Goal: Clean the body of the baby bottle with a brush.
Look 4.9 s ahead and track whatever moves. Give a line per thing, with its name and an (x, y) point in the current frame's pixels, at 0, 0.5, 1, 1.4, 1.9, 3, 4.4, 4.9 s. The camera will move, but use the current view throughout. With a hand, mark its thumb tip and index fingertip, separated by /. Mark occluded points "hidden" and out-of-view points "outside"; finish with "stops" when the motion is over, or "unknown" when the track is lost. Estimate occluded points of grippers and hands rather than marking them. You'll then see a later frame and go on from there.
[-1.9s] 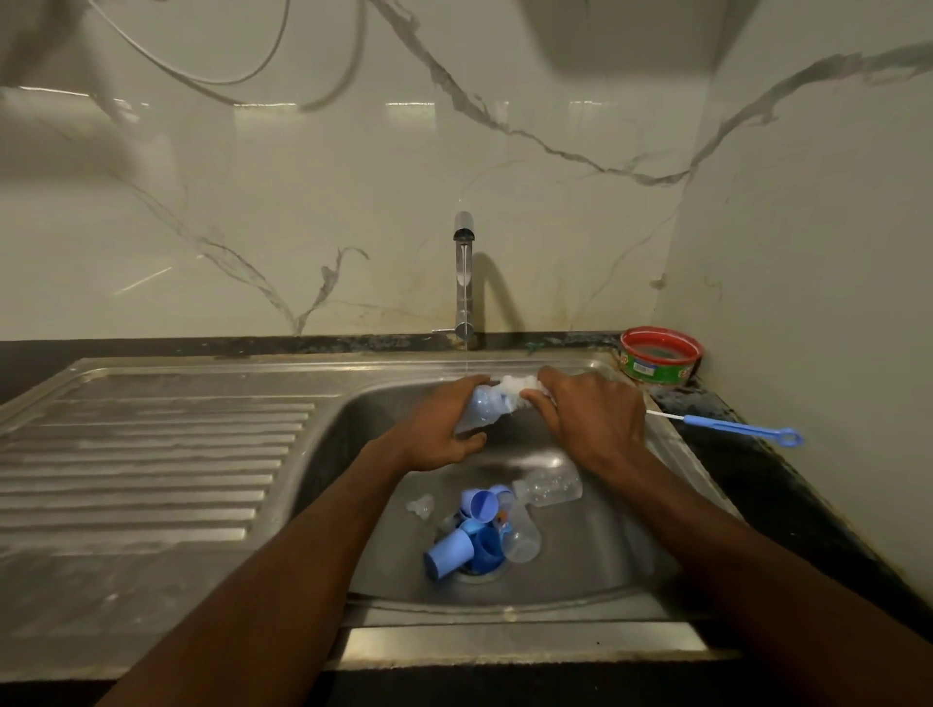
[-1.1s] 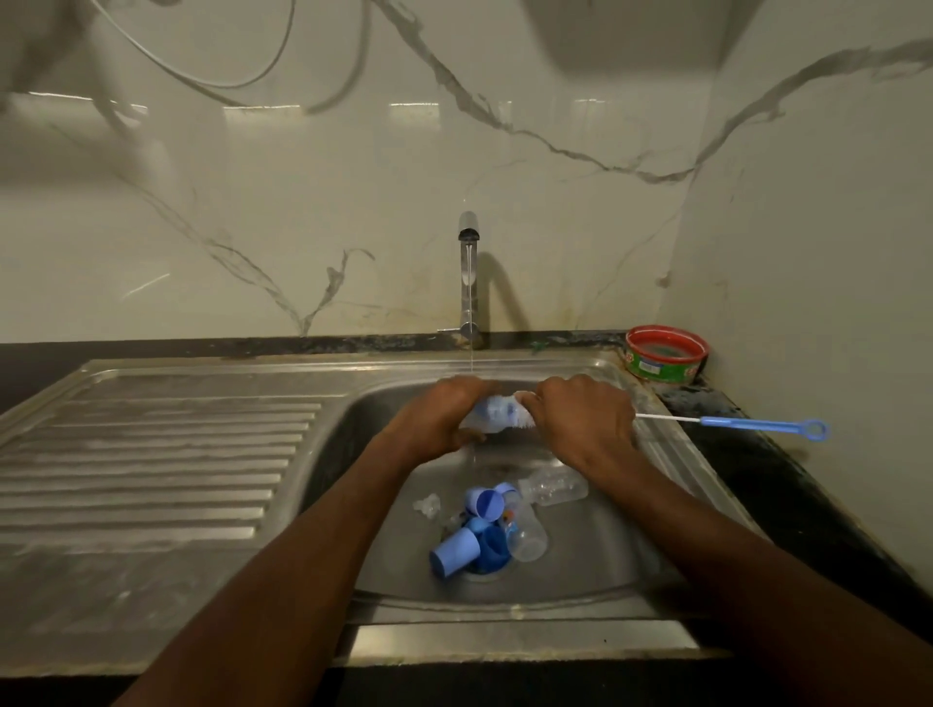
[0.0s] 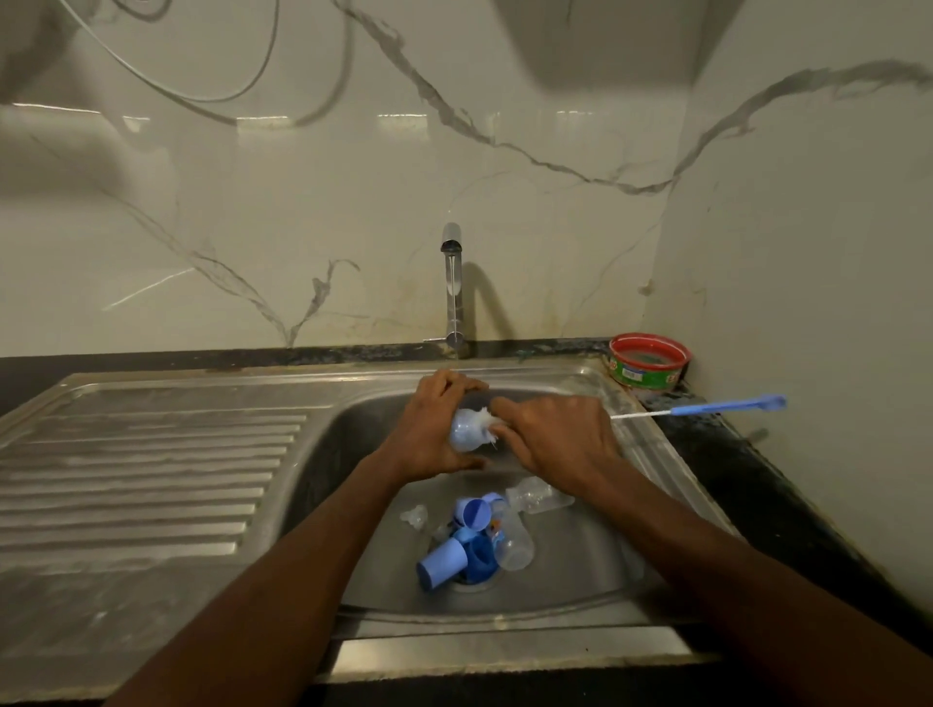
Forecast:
blue and white bottle brush: (622, 417) (619, 418) (618, 423) (630, 434) stops
left hand: (489, 457)/(481, 386) (482, 453)/(472, 382) (480, 457)/(473, 384) (475, 440)/(479, 391) (472, 443)/(481, 394) (474, 449)/(482, 401) (485, 458)/(483, 403) (498, 460)/(491, 400)
right hand: (491, 421)/(495, 403) (488, 428)/(497, 416) (493, 433)/(499, 416) (506, 408)/(515, 390) (509, 404)/(520, 385) (509, 408)/(517, 394) (504, 413)/(508, 394) (502, 418)/(504, 394)

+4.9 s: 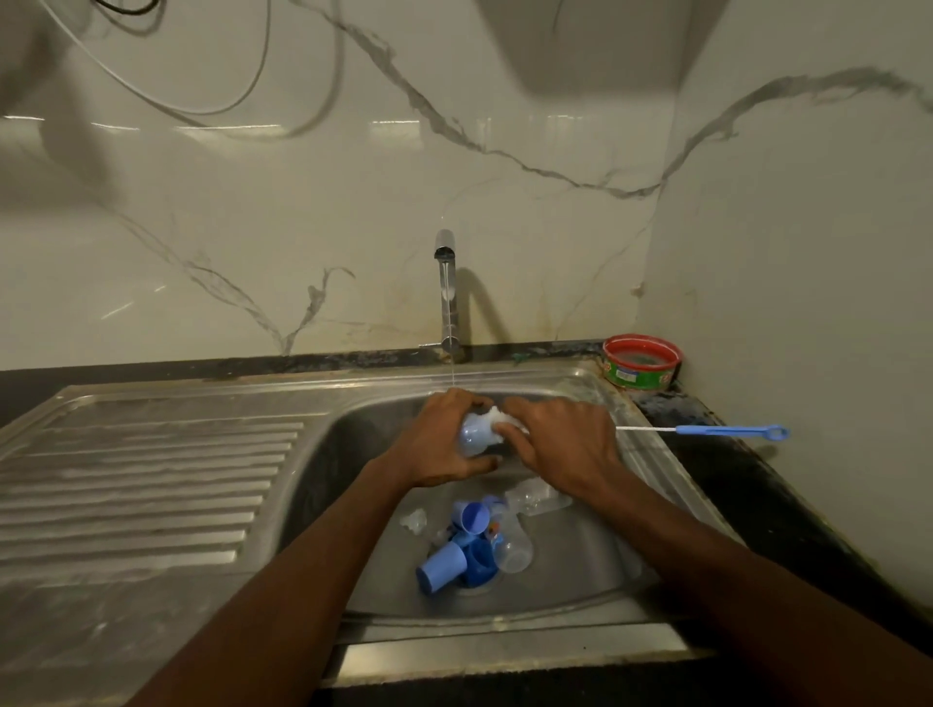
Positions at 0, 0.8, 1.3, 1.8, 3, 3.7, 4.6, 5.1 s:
blue and white bottle brush: (625, 429) (619, 440) (641, 443) (637, 440) (622, 419) (619, 431) (630, 439) (628, 441)
clear baby bottle: (472, 434) (464, 455) (482, 427) (475, 427) (456, 427) (465, 431) (474, 428) (475, 451)
left hand: (495, 463)/(487, 403) (471, 483)/(476, 442) (488, 452)/(496, 402) (478, 445)/(485, 398) (465, 448)/(461, 400) (472, 456)/(474, 403) (481, 456)/(483, 402) (485, 477)/(485, 436)
right hand: (498, 422)/(500, 398) (490, 442)/(503, 427) (516, 413)/(535, 411) (515, 406)/(530, 407) (507, 428)/(511, 415) (496, 417)/(510, 406) (509, 409)/(522, 400) (505, 435)/(524, 426)

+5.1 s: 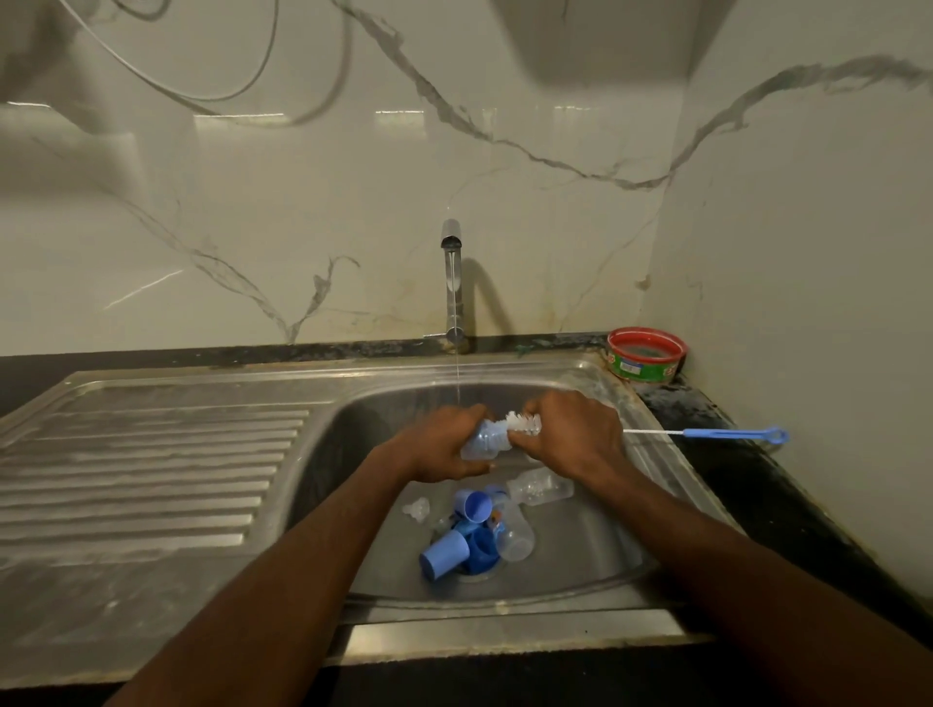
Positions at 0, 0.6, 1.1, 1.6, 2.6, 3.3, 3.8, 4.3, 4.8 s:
blue and white bottle brush: (631, 431) (630, 429) (627, 431) (625, 445) (671, 411) (647, 427) stops
clear baby bottle: (478, 440) (476, 427) (474, 422) (475, 423) (411, 407) (458, 381) (461, 375) (457, 398) (460, 375)
left hand: (489, 465)/(489, 425) (490, 457)/(479, 403) (484, 449)/(482, 392) (483, 443)/(486, 398) (418, 451)/(435, 413) (476, 374)/(448, 361) (469, 385)/(443, 366) stops
right hand: (509, 424)/(528, 416) (502, 411)/(517, 414) (501, 408)/(517, 413) (500, 420)/(522, 436) (549, 414)/(560, 404) (524, 438)/(541, 420) (520, 444)/(541, 427) (523, 447)/(543, 433) (523, 451)/(541, 438)

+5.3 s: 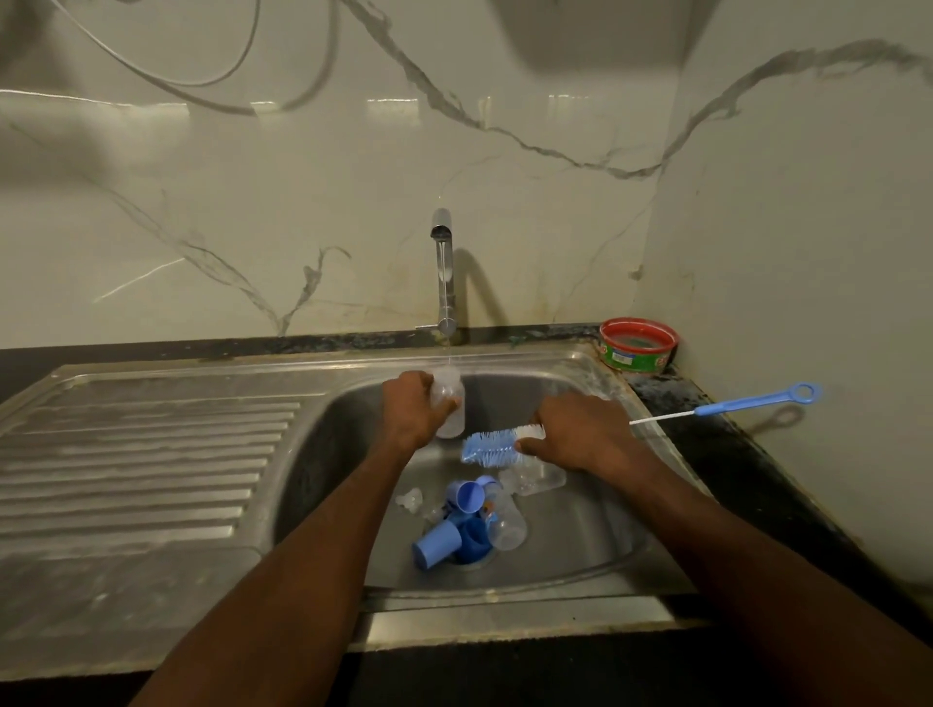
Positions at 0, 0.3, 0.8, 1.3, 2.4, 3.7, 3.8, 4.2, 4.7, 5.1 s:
blue and white bottle brush: (640, 421) (643, 420) (652, 416) (650, 410) (615, 436) (506, 424) (403, 408) (111, 432) (110, 448) (123, 444)
clear baby bottle: (448, 402) (444, 385) (453, 413) (444, 371) (391, 375) (238, 395) (136, 400) outside outside outside
left hand: (457, 391)/(437, 377) (459, 378)/(440, 355) (434, 424)/(467, 397) (455, 388)/(440, 345) (414, 390)/(374, 352) (282, 399)/(237, 349) (194, 406)/(131, 355) outside outside outside
right hand: (515, 442)/(536, 427) (517, 441)/(539, 431) (537, 445)/(550, 424) (533, 435)/(547, 415) (505, 395)/(519, 385) (361, 378)/(379, 373) (273, 382)/(296, 379) outside outside outside

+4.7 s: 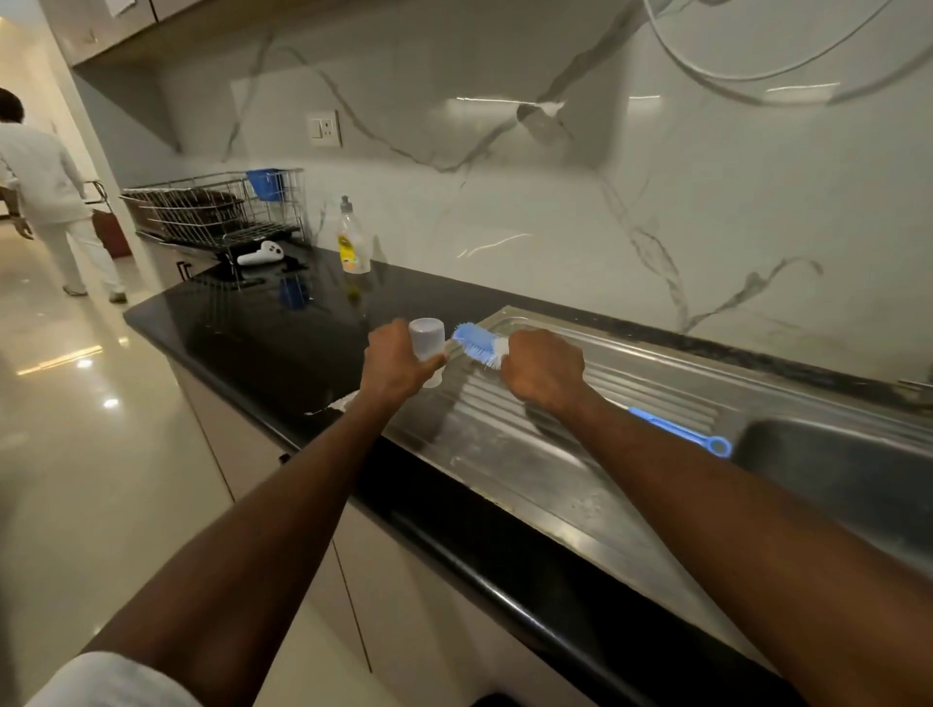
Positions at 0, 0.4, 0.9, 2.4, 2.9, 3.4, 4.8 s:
blue and white bottle brush: (588, 391) (597, 392) (629, 395) outside outside outside outside
left hand: (450, 356)/(411, 333) (454, 366)/(412, 339) (473, 306)/(424, 262) outside outside outside outside/(926, 444)
right hand: (509, 360)/(513, 353) (518, 359)/(521, 353) (549, 343)/(553, 325) outside outside outside outside

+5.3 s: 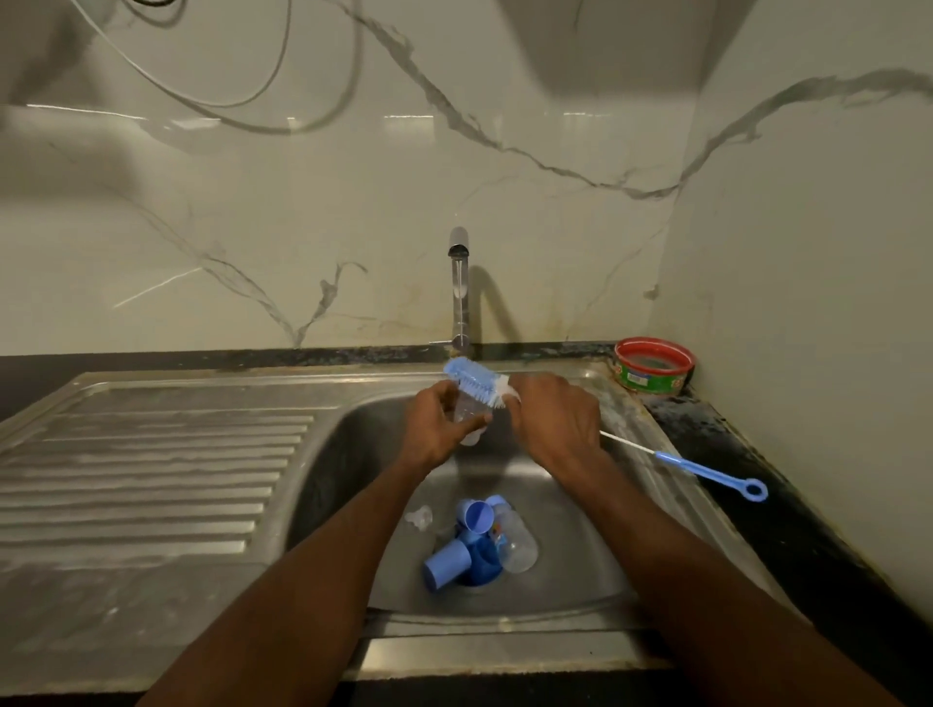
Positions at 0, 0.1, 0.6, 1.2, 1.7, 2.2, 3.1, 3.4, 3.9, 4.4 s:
blue and white bottle brush: (609, 436) (602, 426) (616, 437) (616, 452) (611, 444) (603, 442) (614, 436) (602, 433) (582, 440) (599, 449)
clear baby bottle: (471, 413) (473, 409) (470, 408) (464, 409) (478, 410) (469, 399) (452, 388) (471, 391) (464, 390) (455, 391)
left hand: (488, 417)/(469, 389) (489, 415)/(474, 384) (484, 412)/(469, 388) (481, 413)/(465, 391) (487, 423)/(471, 389) (486, 409)/(468, 381) (442, 371)/(450, 382) (448, 379)/(482, 387) (449, 372)/(477, 380) (452, 369)/(468, 373)
right hand: (512, 393)/(518, 382) (510, 386)/(515, 375) (522, 394)/(526, 385) (520, 403)/(524, 390) (519, 396)/(523, 385) (509, 385)/(513, 376) (518, 377)/(527, 363) (515, 380)/(517, 369) (497, 398)/(490, 390) (511, 392)/(510, 383)

